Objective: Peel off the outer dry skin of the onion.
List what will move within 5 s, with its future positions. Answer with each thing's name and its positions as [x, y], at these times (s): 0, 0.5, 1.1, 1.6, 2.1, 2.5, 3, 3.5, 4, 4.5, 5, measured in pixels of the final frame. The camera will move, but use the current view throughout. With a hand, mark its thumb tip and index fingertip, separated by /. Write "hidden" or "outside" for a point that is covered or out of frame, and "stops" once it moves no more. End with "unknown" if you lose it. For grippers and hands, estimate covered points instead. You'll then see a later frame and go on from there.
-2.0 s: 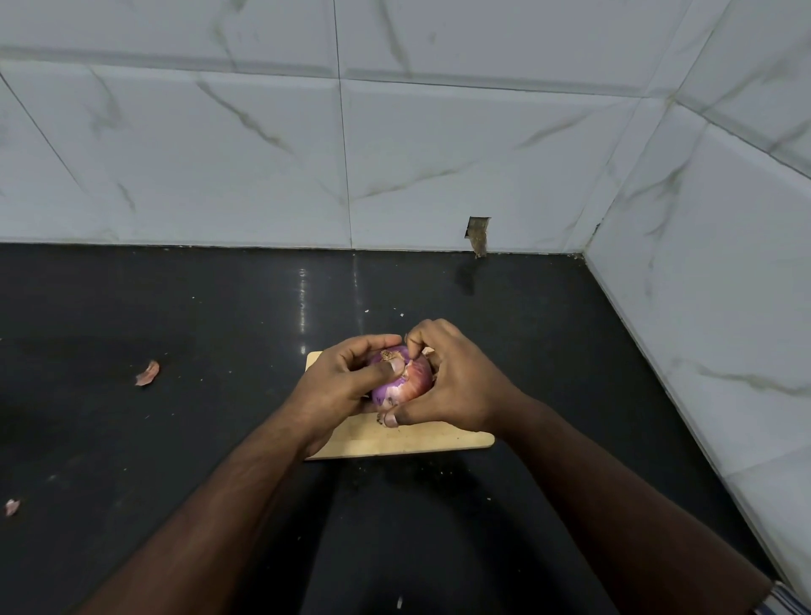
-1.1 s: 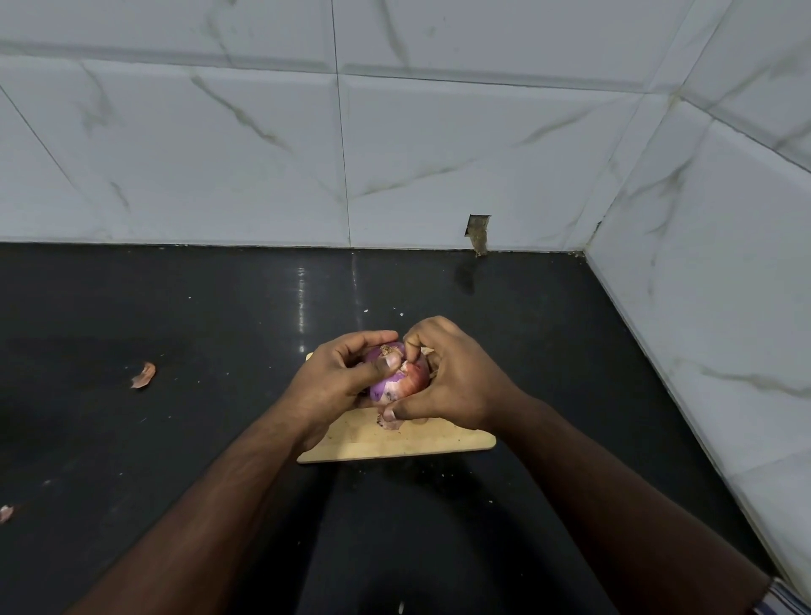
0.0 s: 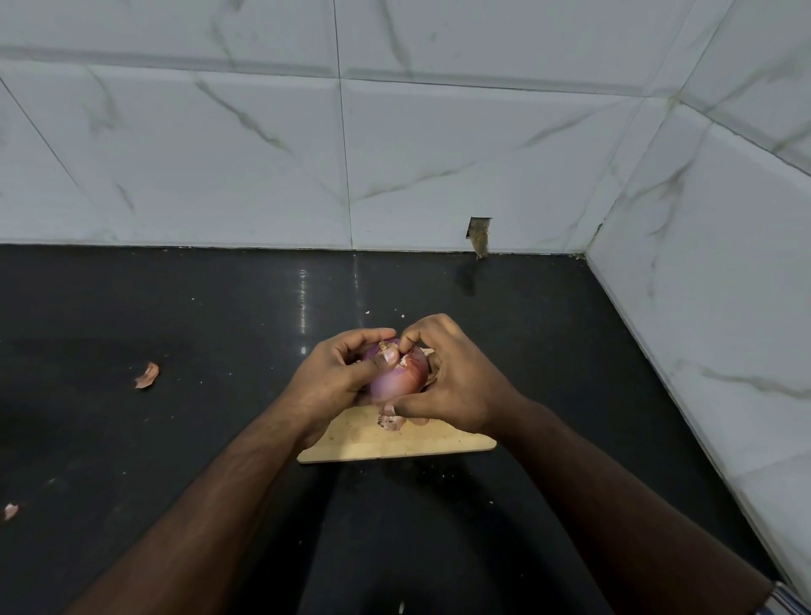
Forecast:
red onion: [397, 372] [394, 373] [385, 373] [379, 362] [386, 366] [388, 373] [393, 381] [386, 377] [390, 383] [386, 375] [385, 374]
left hand: [395, 357]/[397, 334] [393, 359]/[395, 335] [390, 363]/[388, 335] [401, 376]/[378, 326] [407, 388]/[382, 332] [397, 393]/[386, 341] [391, 409]/[396, 348] [391, 399]/[387, 348] [390, 371]/[393, 350] [379, 359]/[390, 350] [372, 356]/[386, 350]
right hand: [386, 409]/[400, 352] [389, 410]/[410, 369] [409, 368]/[399, 361] [410, 358]/[414, 338] [417, 357]/[417, 337] [436, 354]/[421, 349] [425, 353]/[419, 342] [432, 360]/[411, 341] [401, 387]/[399, 373] [429, 363]/[428, 364] [442, 383]/[427, 368]

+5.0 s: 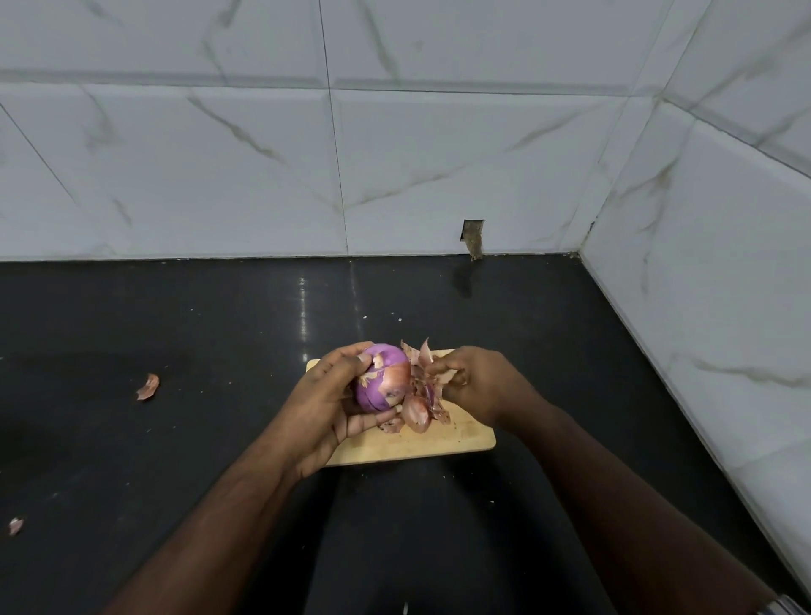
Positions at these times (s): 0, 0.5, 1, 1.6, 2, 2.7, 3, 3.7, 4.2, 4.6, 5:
left hand: [369, 359]/[382, 353] [374, 353]/[387, 355] [375, 346]/[383, 351] [381, 355]/[385, 348] [369, 350]/[372, 344] [359, 339]/[374, 340] [372, 341]/[383, 344] [378, 347]/[386, 350] [386, 353]/[387, 352] [380, 345]/[387, 351] [379, 346]/[386, 352]
right hand: [439, 384]/[424, 370] [396, 393]/[393, 366] [394, 399]/[397, 360] [398, 386]/[393, 364] [413, 355]/[415, 360] [400, 362]/[397, 328] [376, 394]/[381, 362] [381, 399]/[389, 362] [387, 404]/[398, 375] [389, 397]/[402, 377] [403, 375]/[400, 374]

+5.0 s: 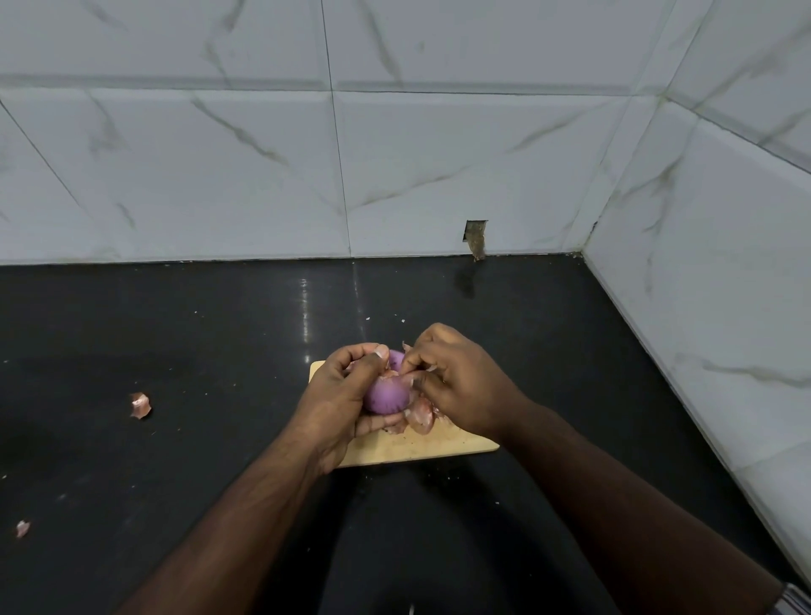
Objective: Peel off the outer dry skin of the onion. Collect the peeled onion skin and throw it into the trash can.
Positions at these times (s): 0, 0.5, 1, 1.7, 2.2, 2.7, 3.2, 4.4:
red onion: [388, 383] [379, 373] [378, 381] [366, 374] [356, 364] [361, 370] [358, 366] [295, 346]
pale strip of onion skin: hidden [413, 361] [419, 370] [419, 420] stops
left hand: [383, 347]/[390, 354] [363, 346]/[374, 347] [395, 372]/[388, 352] [368, 359]/[374, 354] [351, 328]/[367, 344] [364, 335]/[373, 346] [356, 339]/[371, 349] [284, 325]/[307, 331]
right hand: [407, 377]/[405, 376] [423, 368]/[426, 375] [420, 369]/[421, 356] [435, 368]/[421, 347] [384, 365]/[391, 321] [360, 391]/[373, 354] [398, 371]/[391, 355] [408, 378]/[404, 360]

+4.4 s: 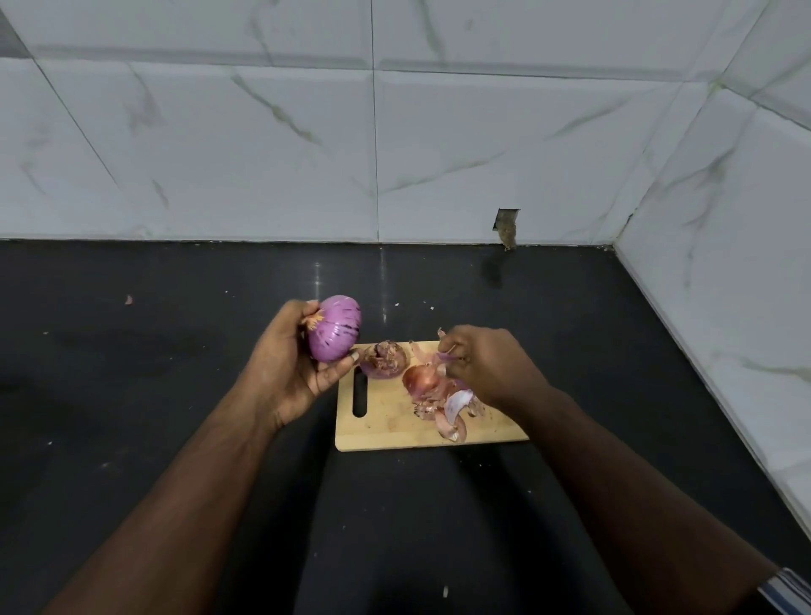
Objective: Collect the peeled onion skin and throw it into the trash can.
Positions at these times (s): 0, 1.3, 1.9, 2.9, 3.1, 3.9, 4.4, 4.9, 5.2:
red onion: [333, 328] [320, 358] [385, 356] [401, 369] [399, 370] [388, 361] [389, 361] [383, 369] [376, 359]
left hand: [325, 306]/[344, 314] [312, 332]/[333, 341] [377, 311]/[399, 343] [395, 332]/[405, 340] [393, 336]/[403, 341] [378, 333]/[390, 334] [383, 334]/[389, 332] [376, 340]/[390, 342] [365, 332]/[388, 339]
right hand: [443, 364]/[438, 347] [422, 348]/[414, 333] [372, 378]/[383, 317] [395, 391]/[403, 349] [389, 395]/[404, 359] [422, 350]/[430, 352] [404, 346]/[403, 329] [441, 338]/[433, 329] [460, 359]/[445, 352]

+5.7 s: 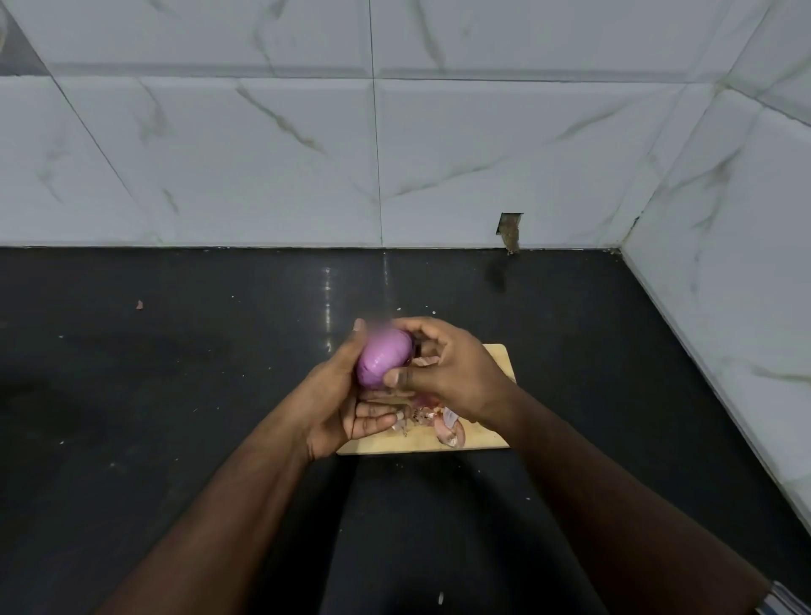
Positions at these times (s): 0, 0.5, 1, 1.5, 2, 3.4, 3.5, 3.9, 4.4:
red onion: [385, 358] [396, 351] [402, 343] [405, 349] [403, 356] [401, 374] [402, 374] [397, 367] [397, 370]
left hand: [368, 320]/[410, 370] [392, 369]/[402, 357] [383, 340]/[405, 350] [394, 342]/[403, 344] [419, 389]/[409, 338] [396, 333]/[406, 402] [396, 334]/[406, 402] [387, 327]/[400, 395] [385, 330]/[399, 398]
right hand: [384, 380]/[391, 323] [414, 351]/[408, 351] [426, 334]/[411, 336] [419, 333]/[412, 323] [423, 367]/[417, 325] [419, 387]/[411, 347] [420, 385]/[415, 350] [415, 380]/[405, 338] [416, 372]/[419, 354]

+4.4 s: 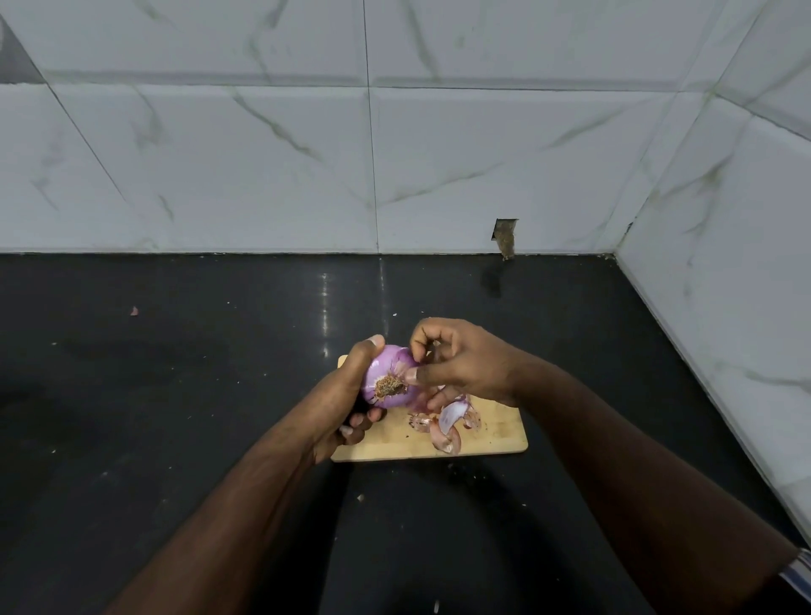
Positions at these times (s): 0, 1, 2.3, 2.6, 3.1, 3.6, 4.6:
red onion: [392, 377] [365, 357] [393, 378] [390, 382] [389, 376] [384, 378] [397, 378]
left hand: [380, 337]/[394, 404] [354, 332]/[382, 374] [406, 395]/[402, 338] [402, 397]/[399, 342] [408, 395]/[401, 337] [396, 396]/[392, 341] [390, 400]/[404, 342]
right hand: [411, 379]/[414, 360] [445, 386]/[433, 382] [404, 392]/[401, 345] [412, 377]/[402, 344] [417, 366]/[421, 370] [428, 358]/[422, 344] [436, 364]/[434, 352]

